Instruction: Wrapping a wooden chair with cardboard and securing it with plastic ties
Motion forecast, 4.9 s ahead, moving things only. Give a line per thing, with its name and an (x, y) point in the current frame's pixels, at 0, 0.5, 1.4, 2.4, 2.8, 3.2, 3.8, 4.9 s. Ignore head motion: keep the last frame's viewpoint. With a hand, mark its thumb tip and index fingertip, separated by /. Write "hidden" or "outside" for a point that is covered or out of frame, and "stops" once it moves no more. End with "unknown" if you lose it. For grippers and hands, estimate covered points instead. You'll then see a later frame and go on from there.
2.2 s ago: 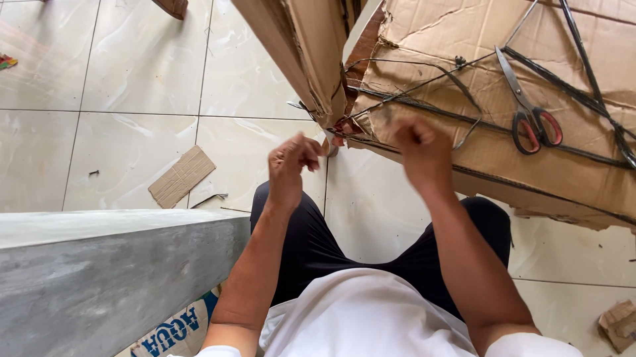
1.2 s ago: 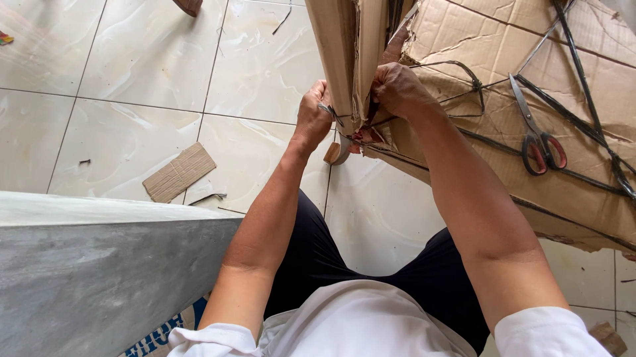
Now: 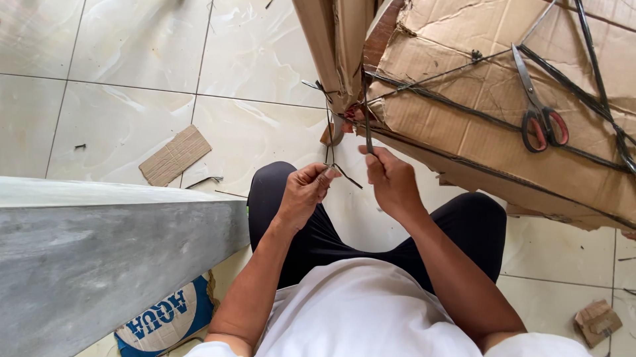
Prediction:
long black plastic tie: (350, 134) (356, 149) (346, 148) (343, 140) (344, 144) (346, 138) (342, 137) (355, 121)
left hand: (334, 170)/(337, 175) (340, 184)/(346, 178) (326, 137)/(333, 136) (335, 145)/(340, 147) (334, 142)/(337, 153) (339, 142)/(345, 143) (333, 139)/(348, 141) (332, 117)/(343, 114)
right hand: (370, 159)/(359, 153) (355, 159)/(350, 176) (364, 178)/(348, 164) (340, 152)/(342, 154) (351, 132)/(337, 144) (351, 128)/(346, 134) (338, 156)/(353, 130) (388, 164)/(392, 153)

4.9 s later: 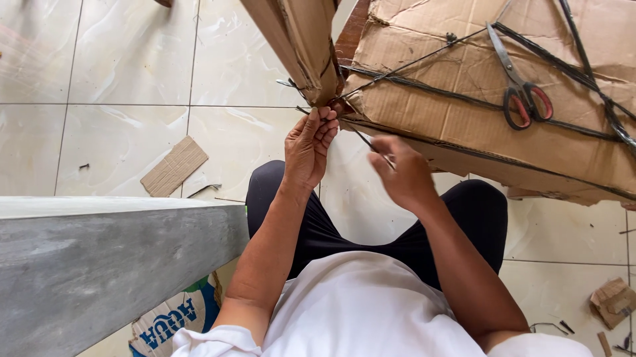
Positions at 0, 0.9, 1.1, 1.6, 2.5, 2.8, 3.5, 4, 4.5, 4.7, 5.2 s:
long black plastic tie: (333, 115) (327, 113) (321, 113) (326, 105) (318, 108) (315, 107) (317, 104) (310, 108) (311, 111) (309, 109) (305, 107)
left hand: (312, 114)/(322, 110) (305, 110)/(309, 120) (310, 113)/(313, 124) (295, 96)/(301, 111) (308, 115)/(316, 125) (300, 104)/(303, 117) (296, 97)/(300, 109) (306, 111)/(307, 112) (310, 119)/(310, 118) (302, 114)/(304, 115) (302, 111)/(302, 111)
right hand: (370, 155)/(375, 143) (365, 116)/(362, 120) (337, 149)/(331, 154) (377, 98)/(378, 102) (318, 113)/(309, 123) (326, 107)/(317, 113) (337, 109)/(334, 111) (316, 132)/(306, 101) (313, 134)/(301, 105) (317, 134)/(299, 106) (314, 126)/(303, 103)

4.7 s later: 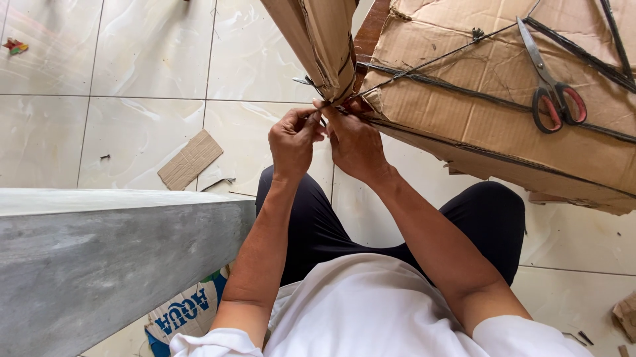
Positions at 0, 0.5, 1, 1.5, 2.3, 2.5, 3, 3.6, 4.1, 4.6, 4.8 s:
scissors with red and black handles: (545, 77) (545, 77) (545, 77) (545, 77) (545, 77) (545, 77) (545, 77) (545, 77) (544, 82) (532, 155) (379, 227)
left hand: (317, 113)/(320, 114) (317, 110)/(317, 111) (322, 115)/(321, 115) (327, 117)/(324, 116) (318, 108)/(318, 113) (317, 107)/(317, 113) (314, 99)/(313, 108) (315, 121)/(301, 92) (292, 129)/(294, 126) (283, 124)/(284, 126) (282, 122)/(283, 127)
right hand: (333, 133)/(315, 104) (330, 126)/(319, 101) (326, 111)/(323, 105) (333, 106)/(329, 112) (344, 103)/(336, 112) (346, 103)/(340, 111) (366, 94)/(362, 104) (493, 93)/(504, 82) (552, 124)/(574, 85) (517, 203)/(504, 138) (404, 252)/(371, 225)

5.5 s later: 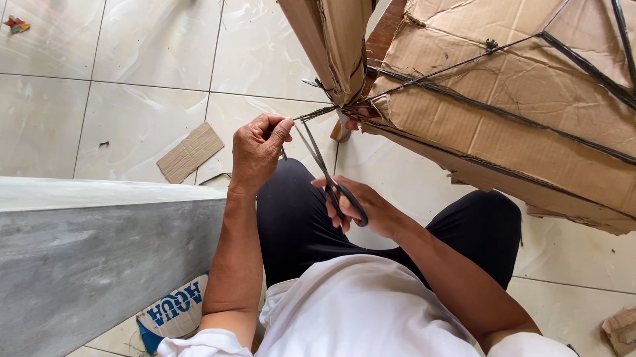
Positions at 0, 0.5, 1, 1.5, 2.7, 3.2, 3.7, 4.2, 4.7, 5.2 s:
scissors with red and black handles: (327, 178) (320, 148) (317, 148) (440, 152) (519, 93) (507, 93) (511, 97) stops
short black plastic strip: hidden hidden hidden hidden (521, 233) (521, 233) (521, 233) (521, 233) (501, 231) (505, 258)
left hand: (291, 122)/(293, 126) (296, 126)/(298, 133) (289, 126)/(292, 133) (269, 118)/(256, 102) (499, 129)/(504, 105) (547, 148)/(546, 121) (532, 158)/(526, 130) (541, 159)/(530, 129) (529, 154)/(525, 128) (533, 155)/(531, 130)
right hand: (341, 199)/(318, 186) (332, 160)/(311, 158) (321, 161)/(316, 167) (427, 191)/(426, 148) (515, 116)/(558, 112) (500, 124)/(529, 112) (548, 227)/(551, 218) (504, 240)/(530, 241) (482, 245)/(492, 242) (468, 270)/(486, 267)

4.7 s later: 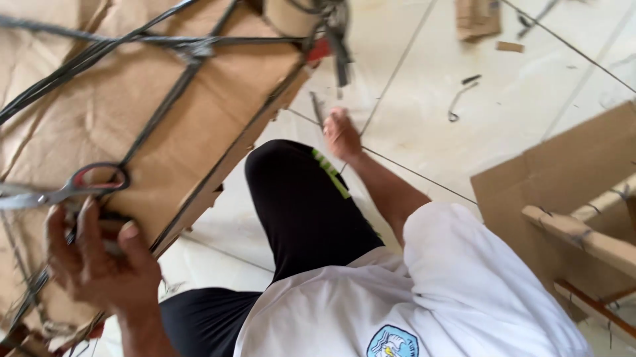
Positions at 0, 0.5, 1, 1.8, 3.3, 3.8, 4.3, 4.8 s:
short black plastic strip: (317, 107) (343, 118) hidden hidden (354, 126) stops
left hand: (125, 220)/(96, 203) (124, 221)/(94, 206) (119, 228)/(81, 210) (121, 246)/(83, 224) unknown
right hand: (328, 128)/(327, 118) (347, 155)/(350, 136) (266, 146)/(248, 135) (220, 143)/(205, 100) (204, 129)/(199, 82) (230, 132)/(210, 98) (239, 136)/(209, 109) (432, 89)/(420, 79)

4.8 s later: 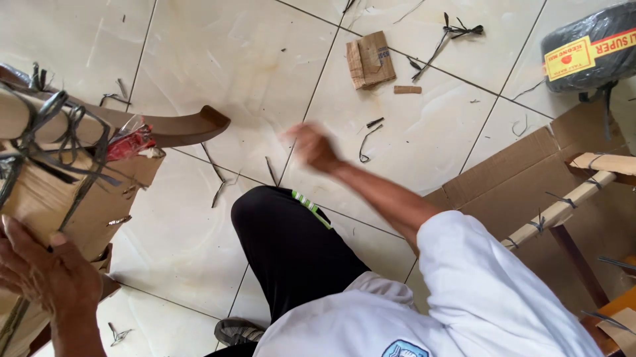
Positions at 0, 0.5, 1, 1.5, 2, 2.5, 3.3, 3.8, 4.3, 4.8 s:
knotted black plastic tie scrap: (447, 36) (447, 36) (446, 31) (380, 83) (143, 268) (108, 303) (91, 299) (104, 293) (101, 298) (87, 302)
left hand: (53, 239)/(8, 219) (52, 239)/(16, 227) (83, 236)/(17, 219) (83, 231)/(18, 217) (118, 277)/(152, 244) (82, 319)/(87, 295) (83, 334)/(67, 324) (89, 311)/(91, 301) (83, 315)/(90, 311) (75, 318)/(81, 316)
right hand: (305, 143)/(288, 137) (410, 105)/(416, 75) (412, 96)/(420, 69) (360, 134)/(357, 106) (229, 275)/(192, 291) (122, 274)/(109, 264) (62, 310)/(64, 303) (86, 305)/(77, 303) (66, 301)/(71, 298) (71, 311)/(66, 305)

